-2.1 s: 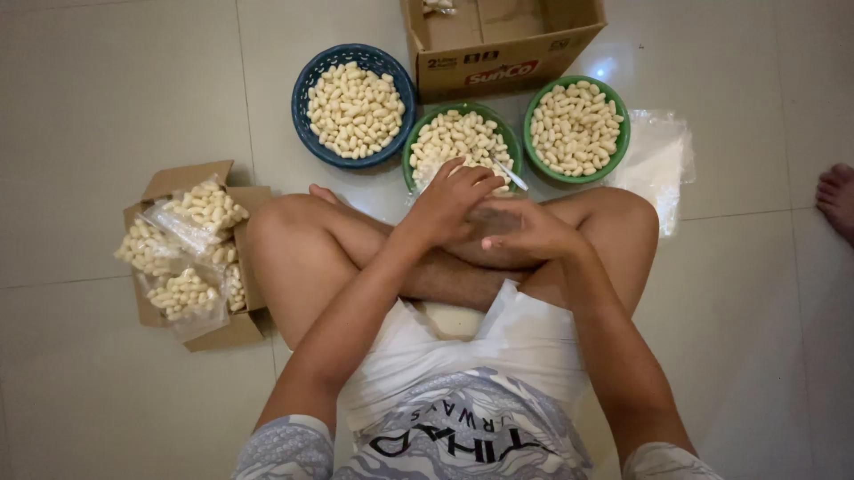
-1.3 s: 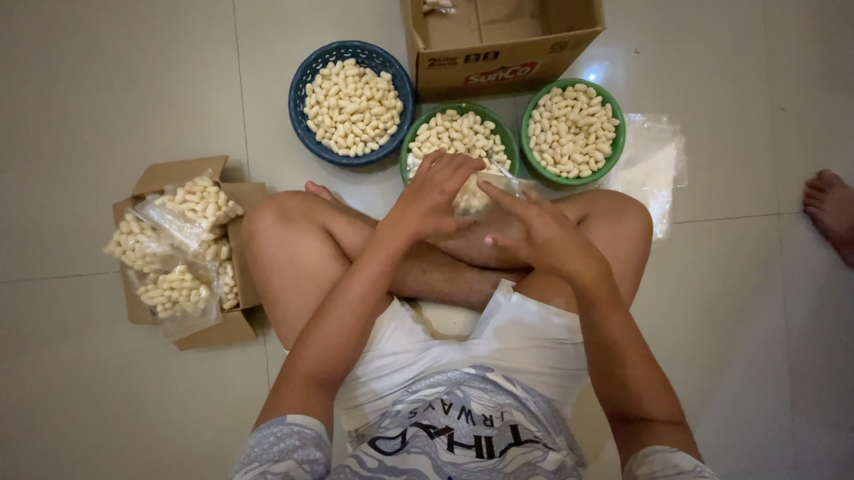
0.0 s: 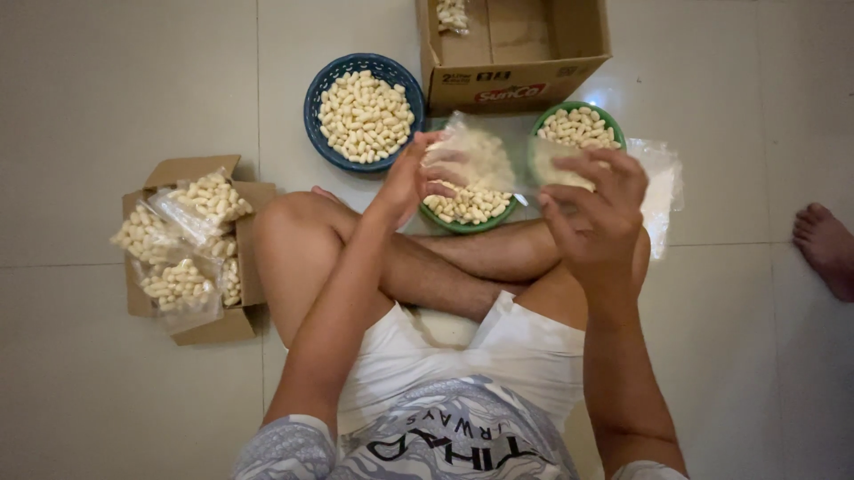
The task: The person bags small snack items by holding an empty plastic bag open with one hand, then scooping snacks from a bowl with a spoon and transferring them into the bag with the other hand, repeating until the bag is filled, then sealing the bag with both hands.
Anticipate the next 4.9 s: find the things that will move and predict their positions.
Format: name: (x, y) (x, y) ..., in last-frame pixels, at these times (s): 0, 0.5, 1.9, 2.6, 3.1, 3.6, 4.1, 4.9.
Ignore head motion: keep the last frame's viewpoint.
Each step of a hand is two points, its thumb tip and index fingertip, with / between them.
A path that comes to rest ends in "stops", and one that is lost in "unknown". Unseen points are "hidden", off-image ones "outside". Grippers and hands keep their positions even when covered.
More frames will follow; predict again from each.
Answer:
clear plastic bag: (478, 157) (492, 166) (477, 189) (447, 150) (452, 154) (457, 155) (463, 151) (469, 151)
metal spoon: (516, 196) hidden hidden (513, 181) (511, 162) (522, 164) (572, 130) (550, 124)
left hand: (417, 132)/(446, 134) (437, 145)/(447, 133) (477, 211)/(474, 156) (445, 179)/(421, 121) (446, 187)/(428, 129) (443, 193)/(436, 134) (447, 192)/(438, 135) (454, 193)/(451, 146)
right hand: (538, 191)/(542, 192) (504, 248)/(496, 208) (502, 228)/(508, 186) (518, 195)/(526, 191) (536, 165)/(528, 169) (558, 169)/(548, 172) (632, 128)/(626, 134) (614, 122)/(601, 127)

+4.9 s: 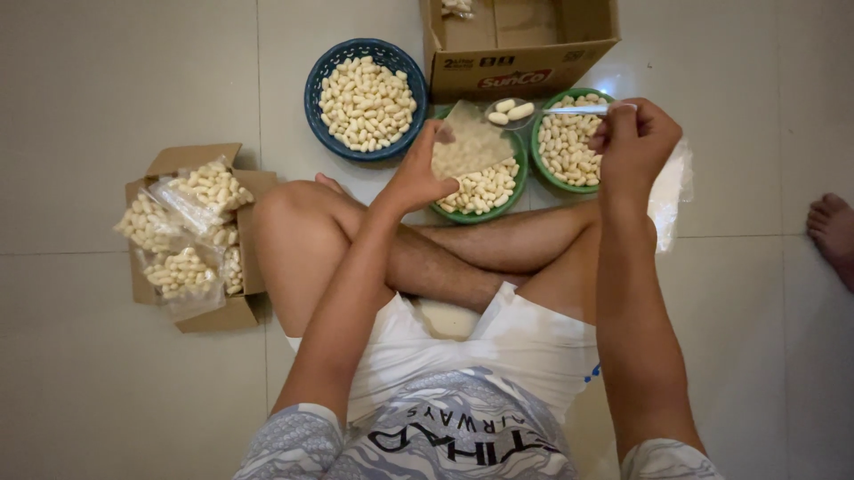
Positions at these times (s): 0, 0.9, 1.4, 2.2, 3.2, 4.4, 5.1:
clear plastic bag: (468, 140) (466, 155) (463, 156) (439, 145) (452, 142) stops
metal spoon: (550, 112) (509, 145) (528, 139) (508, 154) (526, 120) (512, 155) (529, 144)
left hand: (453, 184)/(450, 135) (456, 186)/(449, 129) (452, 190)/(444, 133) (424, 179)/(418, 126) (432, 180)/(432, 131) (431, 175)/(426, 123) (428, 180)/(426, 131)
right hand: (617, 109)/(603, 115) (546, 137)/(545, 142) (573, 134)/(571, 136) (546, 152)/(540, 160) (580, 109)/(573, 126) (542, 152)/(541, 157) (577, 140)/(570, 149)

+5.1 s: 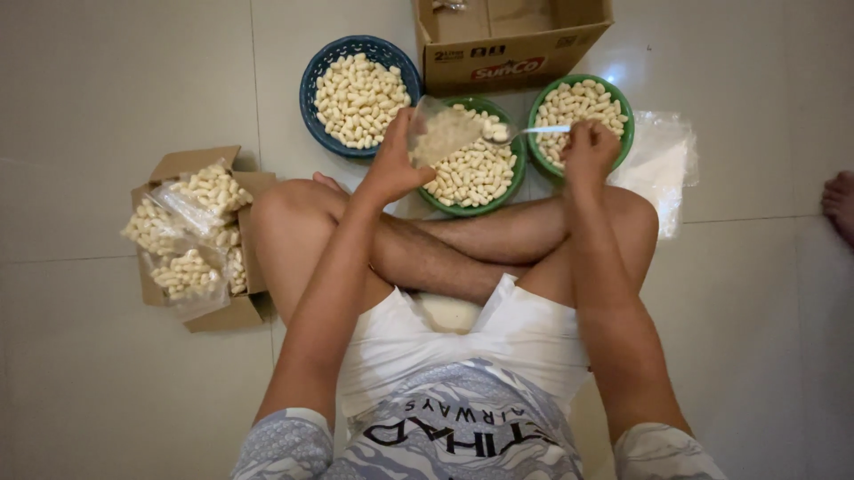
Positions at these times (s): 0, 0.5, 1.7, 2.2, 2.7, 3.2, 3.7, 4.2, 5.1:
metal spoon: (531, 131) (520, 99) (509, 140) (516, 140) (548, 80) (549, 85) (508, 136) (518, 133) (529, 80)
right hand: (580, 125)/(573, 135) (580, 82)/(571, 101) (537, 132)/(536, 137) (559, 134)/(552, 138) (612, 67)/(601, 78) (619, 85)/(607, 97) (539, 126)/(538, 131) (556, 129)/(552, 138) (599, 73)/(588, 90)

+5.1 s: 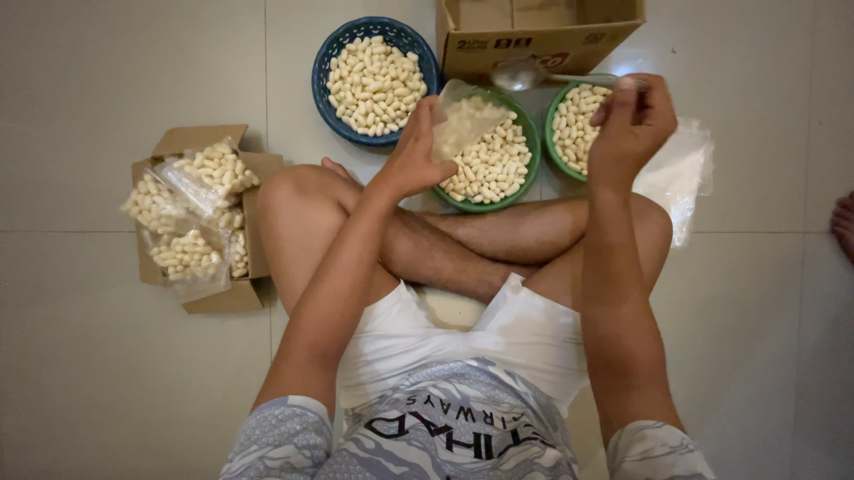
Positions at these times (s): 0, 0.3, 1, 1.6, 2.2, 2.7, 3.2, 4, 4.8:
metal spoon: (555, 77) (550, 102) (525, 132) (566, 107) (518, 105) (578, 86) (530, 132) (560, 116) (550, 98)
right hand: (629, 76)/(615, 92) (599, 104)/(589, 111) (558, 131)/(550, 136) (621, 102)/(614, 111) (573, 87)/(566, 112) (652, 93)/(634, 109) (562, 129)/(559, 135) (614, 110)/(609, 122) (620, 99)/(607, 114)

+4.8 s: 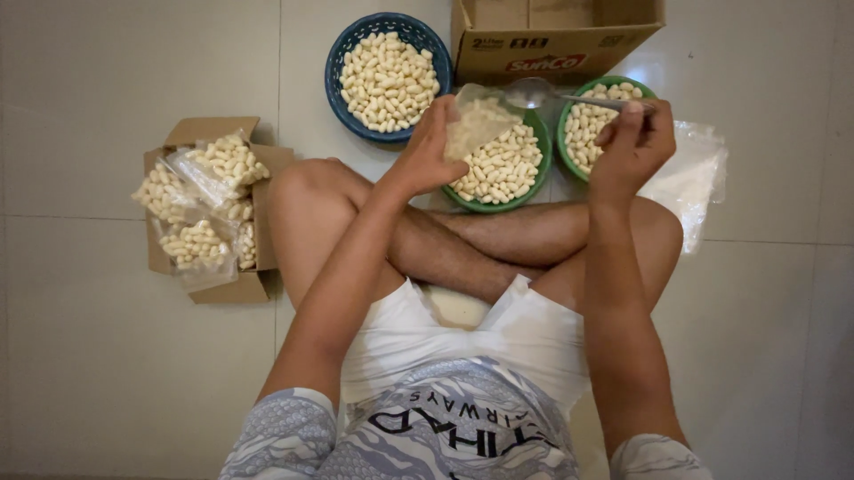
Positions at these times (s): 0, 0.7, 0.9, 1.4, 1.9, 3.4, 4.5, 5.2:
metal spoon: (567, 97) (534, 142) (532, 149) (528, 146) (551, 134) (534, 133) (537, 143) (595, 83)
right hand: (639, 101)/(624, 116) (573, 138)/(567, 148) (569, 142)/(565, 152) (565, 141)/(561, 154) (599, 132)/(593, 137) (565, 134)/(562, 136) (578, 143)/(568, 152) (666, 79)/(655, 94)

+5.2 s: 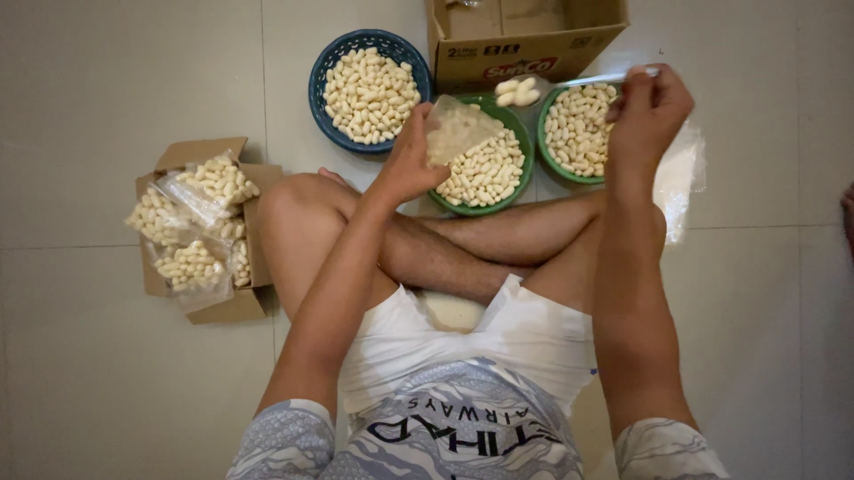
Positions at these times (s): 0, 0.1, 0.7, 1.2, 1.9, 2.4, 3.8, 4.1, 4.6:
clear plastic bag: (460, 129) (462, 131) (464, 133) (469, 126) (455, 147) (446, 134) (464, 141) (468, 142) (459, 145)
metal spoon: (567, 83) (533, 98) (470, 132) (478, 111) (484, 128) (532, 137) (516, 90) (568, 85) (540, 130)
left hand: (446, 168)/(438, 113) (445, 171)/(439, 116) (451, 172)/(444, 131) (377, 109)/(412, 102) (421, 128)/(458, 130) (391, 119)/(427, 111) (425, 129)/(455, 138) (429, 131)/(457, 127) (425, 131)/(461, 140)
right hand: (634, 74)/(624, 89) (595, 80)/(587, 102) (489, 116)/(491, 126) (515, 86)/(512, 98) (545, 101)/(533, 106) (570, 130)/(560, 136) (558, 65)/(557, 91) (645, 83)/(626, 106) (582, 128)/(569, 137)

